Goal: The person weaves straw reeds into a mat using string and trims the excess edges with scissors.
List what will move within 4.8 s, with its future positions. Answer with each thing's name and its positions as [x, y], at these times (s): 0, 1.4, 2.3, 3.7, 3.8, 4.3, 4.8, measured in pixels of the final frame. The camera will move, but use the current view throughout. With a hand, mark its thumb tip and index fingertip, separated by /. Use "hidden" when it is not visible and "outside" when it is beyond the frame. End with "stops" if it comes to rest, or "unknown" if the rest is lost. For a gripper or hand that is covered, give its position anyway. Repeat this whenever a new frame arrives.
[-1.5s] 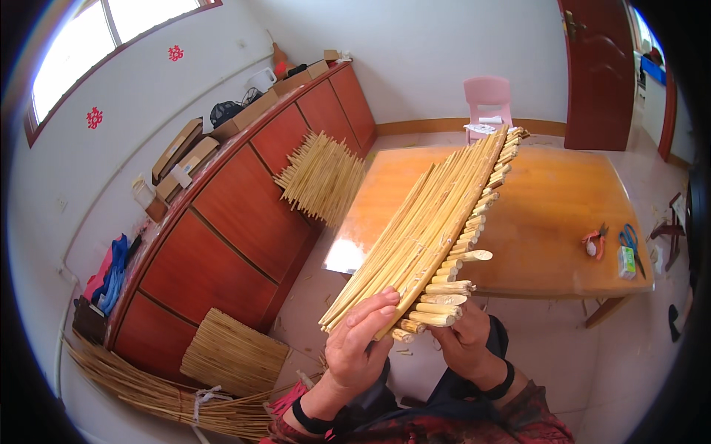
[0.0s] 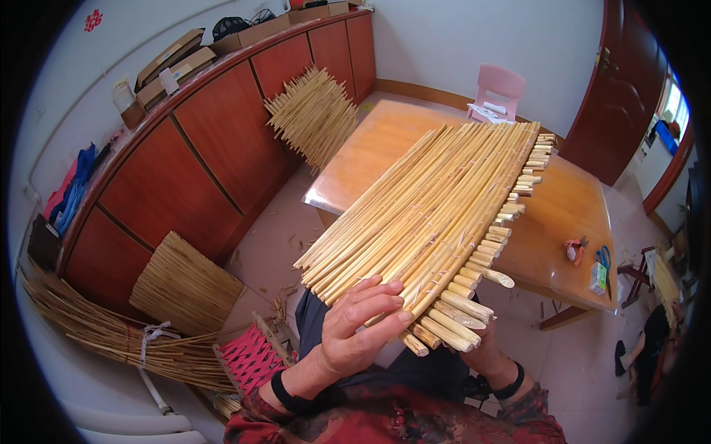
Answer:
woven straw reed mat: [435, 224] [439, 211] [429, 197] [385, 215] [389, 217] [414, 209] [417, 199]
left hand: [401, 320]/[409, 314] [400, 308]/[406, 301] [388, 297]/[391, 290] [365, 290]/[370, 282] [355, 289]/[364, 280] [371, 282]/[381, 280] [380, 269]/[385, 268]
right hand: [442, 332]/[434, 307] [442, 321]/[435, 299] [432, 300]/[416, 284] [401, 287]/[391, 275] [404, 284]/[391, 274] [406, 282]/[395, 270] [401, 276]/[395, 261]

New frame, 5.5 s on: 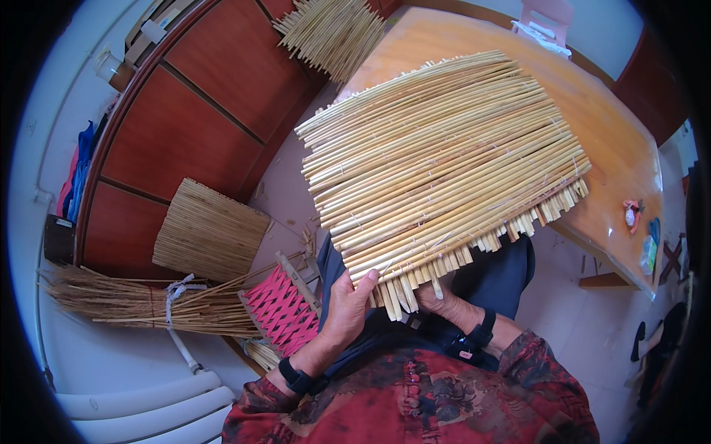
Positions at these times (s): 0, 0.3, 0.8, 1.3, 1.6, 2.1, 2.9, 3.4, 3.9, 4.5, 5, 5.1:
woven straw reed mat: [437, 169] [437, 165] [450, 155] [432, 149] [428, 150] [433, 162] [423, 157] stops
orange-handled scissors: [634, 213] [634, 213] [634, 213] [634, 213] [634, 213] [627, 222] [439, 315] [378, 314] [375, 309] stops
left hand: [372, 271]/[376, 258] [369, 275]/[375, 262] [372, 268]/[378, 258] [392, 289]/[388, 277] [398, 283]/[394, 271] [409, 264]/[419, 262] [378, 340]/[390, 337] [364, 325]/[379, 322] [372, 317]/[377, 324] stops
right hand: [396, 281]/[390, 257] [392, 285]/[391, 262] [443, 303]/[441, 290] [607, 220]/[608, 216] [634, 218]/[635, 219] [634, 225]/[628, 235] [443, 322]/[442, 311] [389, 321]/[392, 312] [380, 312]/[389, 305] [373, 316]/[381, 309] [377, 313]/[384, 307] [372, 315]/[381, 306]

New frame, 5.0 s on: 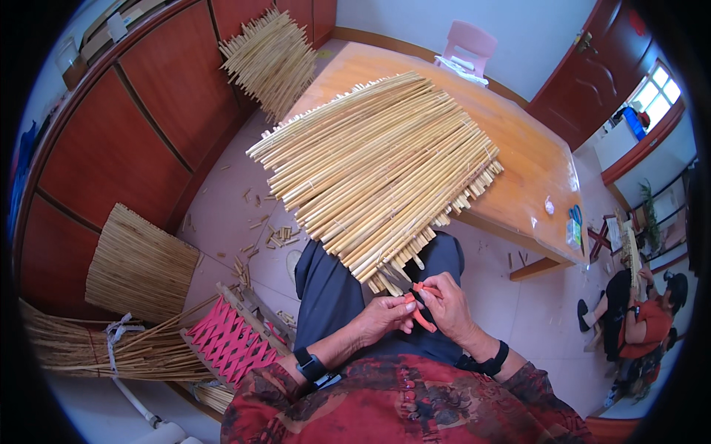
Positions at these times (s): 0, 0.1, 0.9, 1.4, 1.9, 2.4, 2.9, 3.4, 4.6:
orange-handled scissors: [411, 294] [411, 295] [403, 280] [412, 286] [430, 289] [460, 259] [510, 226] [529, 207] [524, 206]
left hand: [411, 303]/[421, 309] [411, 303]/[421, 308] [358, 276]/[376, 274] [374, 270]/[383, 264] [380, 290]/[394, 289] [408, 277]/[405, 261] [397, 229]/[400, 237] [407, 230]/[411, 235] [398, 257]/[402, 221]
right hand: [424, 292]/[427, 285] [421, 295]/[425, 284] [410, 297]/[420, 275] [425, 300]/[434, 286] [450, 317]/[460, 303] [469, 287]/[475, 269] [518, 235]/[522, 233] [536, 210]/[542, 212] [419, 240]/[413, 254]

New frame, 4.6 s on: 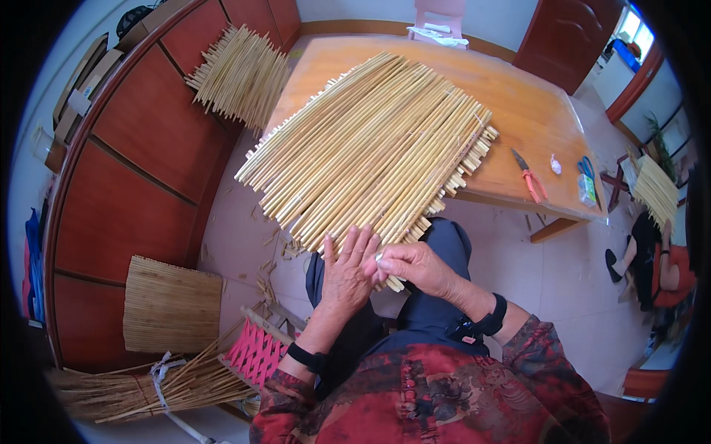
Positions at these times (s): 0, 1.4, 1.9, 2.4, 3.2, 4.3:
woven straw reed mat: [371, 155] [356, 167] [355, 165] [352, 167] [347, 170] hidden
white string with needle: [379, 259] [417, 261] [412, 241] [400, 237] [371, 263] [363, 264]
left hand: [379, 272]/[375, 236] [356, 279]/[363, 272] [356, 276]/[363, 269] [364, 263]/[363, 254] [355, 278]/[362, 269] unknown
right hand: [380, 267]/[380, 279] [466, 257]/[467, 254] [457, 221]/[460, 218] [431, 225]/[449, 184] [384, 266]/[373, 256] [373, 267]/[364, 260]

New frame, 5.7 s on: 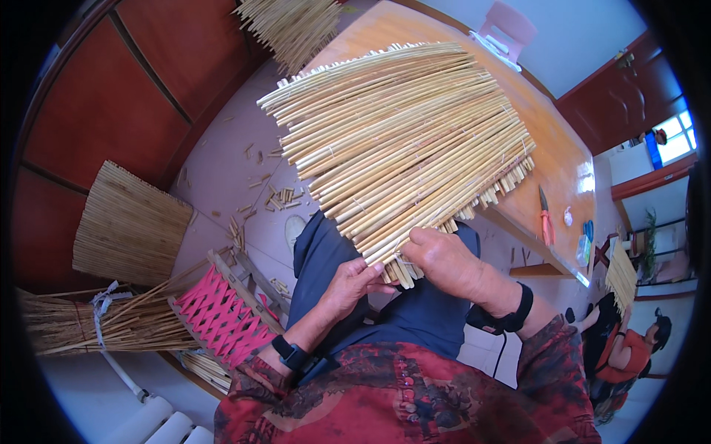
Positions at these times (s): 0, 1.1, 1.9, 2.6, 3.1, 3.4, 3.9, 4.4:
woven straw reed mat: [402, 147] [406, 144] [388, 141] [395, 135] [411, 139] [410, 133] [391, 121] [398, 127]
left hand: [380, 264]/[392, 259] [384, 272]/[397, 269] [375, 268]/[386, 270] [381, 267]/[386, 276] [392, 282]/[392, 293] [394, 279]/[396, 285] [382, 265]/[390, 272] [386, 271]/[389, 281]
right hand: [417, 258]/[413, 254] [427, 266]/[425, 262] [404, 261]/[405, 255] [404, 263]/[407, 257] [410, 279]/[414, 274] [407, 279]/[413, 272] [394, 265]/[400, 255] [395, 270]/[402, 259]

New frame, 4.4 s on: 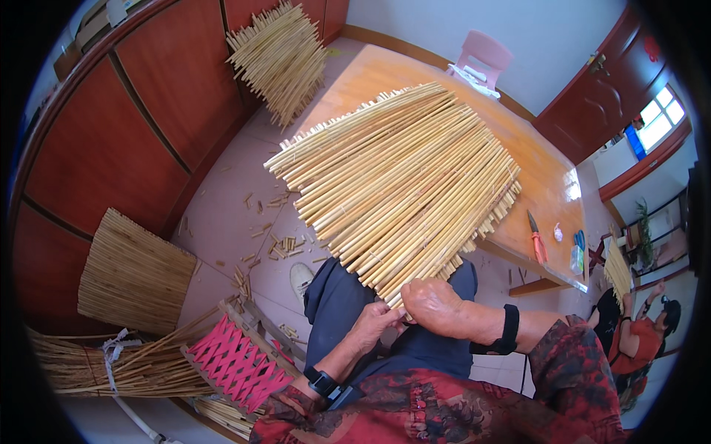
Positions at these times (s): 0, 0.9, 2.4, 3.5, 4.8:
woven straw reed mat: [400, 186] [416, 192] [504, 259] [489, 243] [625, 241]
orange-handled scissors: [537, 236] [537, 236] [537, 236] [537, 236] [526, 247]
left hand: [402, 309]/[404, 316] [412, 314]/[417, 314] [471, 355]/[486, 338] [466, 355]/[477, 340] [564, 356]/[566, 339]
right hand: [410, 307]/[415, 298] [434, 288]/[429, 271] [522, 314]/[511, 309] [507, 321]/[497, 315] [565, 284]/[571, 279]

